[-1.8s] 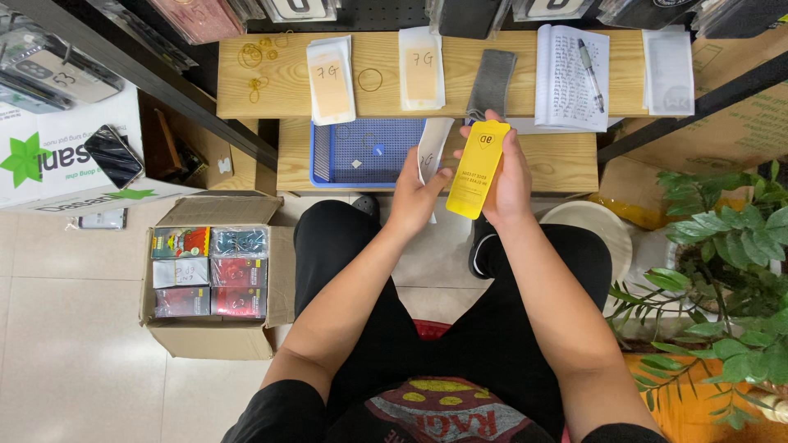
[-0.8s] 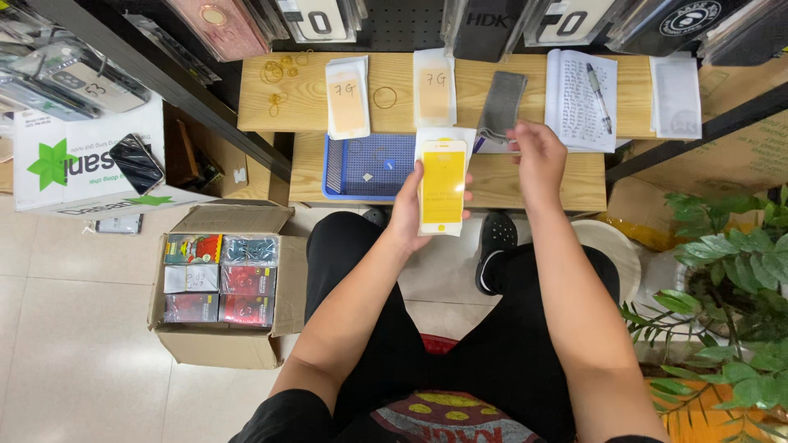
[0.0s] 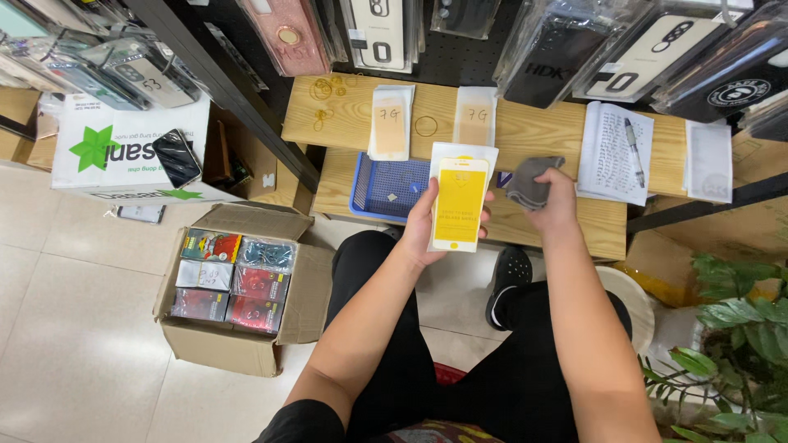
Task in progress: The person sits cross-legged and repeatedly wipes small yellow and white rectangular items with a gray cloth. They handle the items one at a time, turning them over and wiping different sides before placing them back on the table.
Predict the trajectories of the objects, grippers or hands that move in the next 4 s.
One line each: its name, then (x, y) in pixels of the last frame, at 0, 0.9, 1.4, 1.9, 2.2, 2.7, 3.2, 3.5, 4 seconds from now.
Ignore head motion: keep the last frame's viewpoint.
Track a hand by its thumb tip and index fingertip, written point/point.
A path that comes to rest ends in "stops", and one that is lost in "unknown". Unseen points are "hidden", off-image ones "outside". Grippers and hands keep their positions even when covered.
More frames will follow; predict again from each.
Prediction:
gray cloth: (532, 181) (458, 204) (478, 237) (498, 204) (497, 204) (516, 204) (505, 206) (466, 229) (508, 230)
yellow and white screen protector: (459, 204) (457, 190) (452, 194) (470, 212) (469, 214) (484, 218) (482, 231) (467, 207) (447, 198)
white paper sleeve marked 7G: (461, 182) (453, 174) (444, 172) (464, 188) (461, 187) (475, 197) (477, 197) (459, 185) (439, 166)
left hand: (436, 172)/(481, 180) (454, 183)/(479, 188) (440, 166)/(463, 173) (460, 182)/(482, 195) (455, 186)/(476, 200) (473, 188)/(489, 206) (482, 197)/(494, 203) (451, 184)/(480, 191) (424, 168)/(469, 174)
right hand: (532, 176)/(536, 171) (457, 223)/(449, 207) (491, 224)/(493, 217) (508, 194)/(518, 192) (493, 193)/(510, 193) (510, 193)/(523, 193) (503, 194)/(513, 192) (471, 218)/(468, 217) (520, 223)/(517, 228)

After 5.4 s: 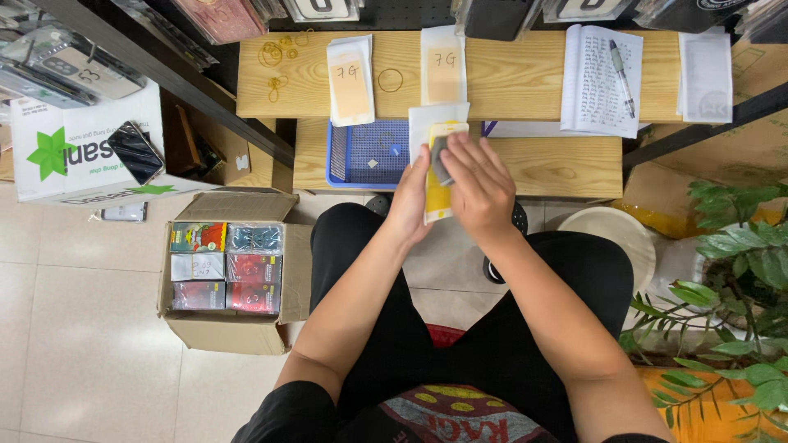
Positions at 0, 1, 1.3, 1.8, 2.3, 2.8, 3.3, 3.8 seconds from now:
gray cloth: (443, 160) (428, 190) (415, 226) (480, 189) (493, 154) (492, 143) (504, 139) (454, 147)
yellow and white screen protector: (441, 178) (416, 153) (397, 152) (422, 162) (455, 180) (457, 184) (456, 182) (444, 189)
white paper sleeve marked 7G: (431, 141) (397, 126) (374, 116) (404, 125) (444, 153) (448, 153) (446, 150) (438, 149)
left hand: (427, 139)/(448, 145) (391, 136)/(427, 132) (362, 125)/(408, 112) (392, 129)/(441, 127) (439, 150)/(463, 155) (449, 155)/(465, 158) (444, 150)/(468, 152) (437, 142)/(456, 146)
right hand: (454, 164)/(441, 151) (411, 211)/(401, 195) (424, 225)/(409, 215) (496, 160)/(497, 158) (495, 136)/(503, 129) (494, 135)/(503, 127) (509, 123)/(515, 121) (455, 159)/(451, 143)

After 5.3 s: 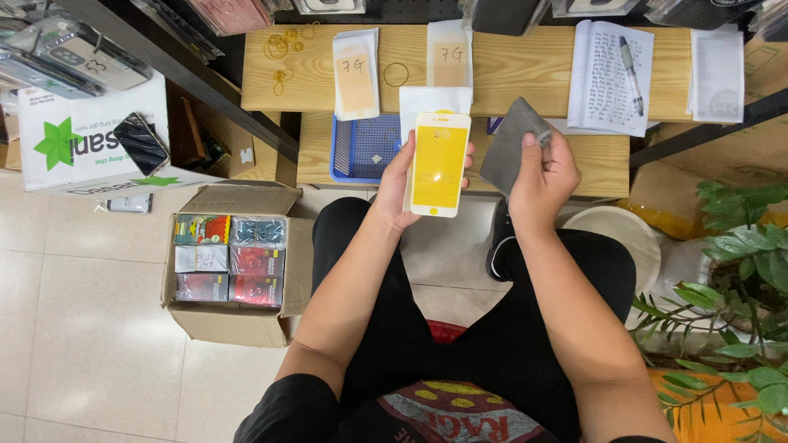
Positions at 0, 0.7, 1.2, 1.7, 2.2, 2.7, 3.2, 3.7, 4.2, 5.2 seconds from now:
gray cloth: (511, 145) (469, 155) (445, 220) (521, 131) (515, 86) stops
yellow and white screen protector: (438, 164) (447, 167) (400, 137) (419, 151) (426, 156) (441, 161) (443, 161) (445, 162) (469, 190) (527, 181)
white paper sleeve marked 7G: (431, 126) (435, 126) (379, 97) (404, 115) (416, 121) (432, 125) (434, 126) (433, 125) (460, 155) (426, 152)
left hand: (412, 127)/(461, 130) (435, 132)/(459, 140) (364, 109)/(412, 96) (387, 116)/(439, 116) (397, 121)/(447, 123) (413, 125)/(461, 129) (417, 124)/(463, 130) (419, 126)/(463, 132) (464, 150)/(486, 164) (423, 136)/(422, 141)
right hand: (530, 136)/(534, 125) (445, 173)/(435, 158) (451, 203)/(443, 190) (520, 123)/(532, 104) (504, 94)/(511, 78) (499, 146)/(486, 141) (480, 154)/(473, 142) (480, 155)/(474, 143) (513, 158)/(485, 132) (595, 161)/(507, 139)

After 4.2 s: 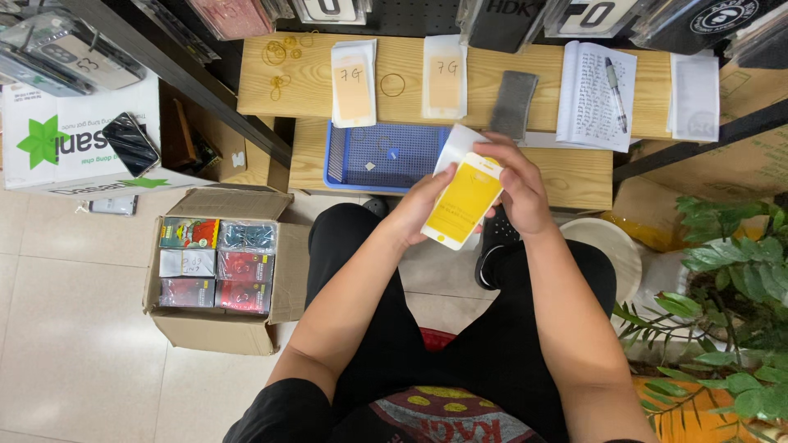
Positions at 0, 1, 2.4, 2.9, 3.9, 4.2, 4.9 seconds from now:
yellow and white screen protector: (464, 201) (520, 193) (514, 159) (462, 207) (434, 158) (461, 158) (458, 156)
white paper sleeve marked 7G: (456, 166) (424, 162) (473, 232) (464, 212) (437, 152) (461, 157) (458, 155)
left hand: (460, 162)/(481, 176) (420, 147)/(418, 152) (489, 214)/(484, 214) (472, 185)/(470, 181) (404, 136)/(405, 131) (447, 158)/(433, 144) (432, 152)/(431, 140)
right hand: (507, 170)/(480, 145) (585, 176)/(501, 152) (571, 124)/(521, 103) (487, 159)/(453, 145) (461, 176)/(467, 176) (475, 154)/(489, 150) (480, 159)/(491, 147)

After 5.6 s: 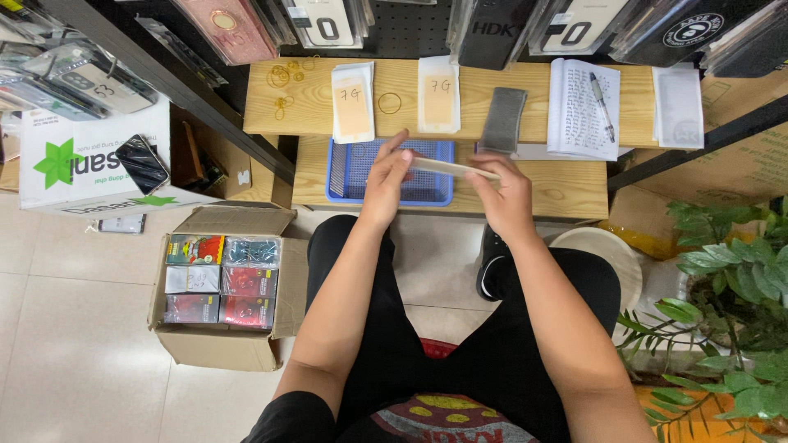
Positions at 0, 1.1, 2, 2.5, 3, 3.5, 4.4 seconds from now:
white paper sleeve marked 7G: (452, 169) (452, 173) (437, 95) stops
white paper sleeve marked 7G: (352, 103) (352, 103) (352, 103) (352, 103) (352, 103) (352, 104) (456, 202)
left hand: (408, 152)/(424, 158) (438, 166)/(429, 162) (466, 199)/(459, 186) (473, 218)/(467, 204) (365, 137)/(356, 153) (348, 138)/(348, 146) (411, 230)/(416, 189)
right hand: (466, 172)/(468, 169) (475, 172)/(477, 167) (442, 124)/(432, 111) (431, 138)/(427, 114) (467, 174)/(469, 160) (534, 270)/(536, 260) (450, 229)/(439, 245)

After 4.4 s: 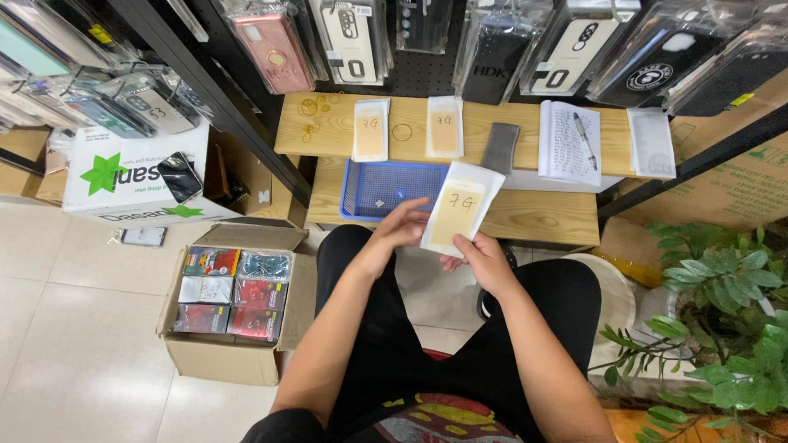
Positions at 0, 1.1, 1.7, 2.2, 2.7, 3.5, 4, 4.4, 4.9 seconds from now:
white paper sleeve marked 7G: (461, 209) (435, 207) (471, 248) (465, 250) (466, 251) (457, 247) (448, 214) (437, 200) (410, 170)
yellow and white screen protector: (457, 214) (431, 197) (494, 211) (530, 204) (485, 224) (468, 233) (452, 220) (442, 212) (422, 192)
left hand: (422, 230)/(426, 199) (440, 206)/(435, 205) (473, 251)/(471, 248) (478, 251)/(475, 246) (460, 212)/(493, 227) (455, 215)/(481, 218) (440, 205)/(458, 201) (430, 198)/(445, 193) (405, 178)/(430, 173)
right hand: (455, 235)/(445, 250) (468, 269)/(451, 235) (514, 184)/(513, 183) (588, 174)/(548, 160) (528, 183)/(487, 179) (500, 191)/(473, 192) (474, 208)/(471, 171) (452, 221)/(449, 183) (416, 258)/(403, 223)

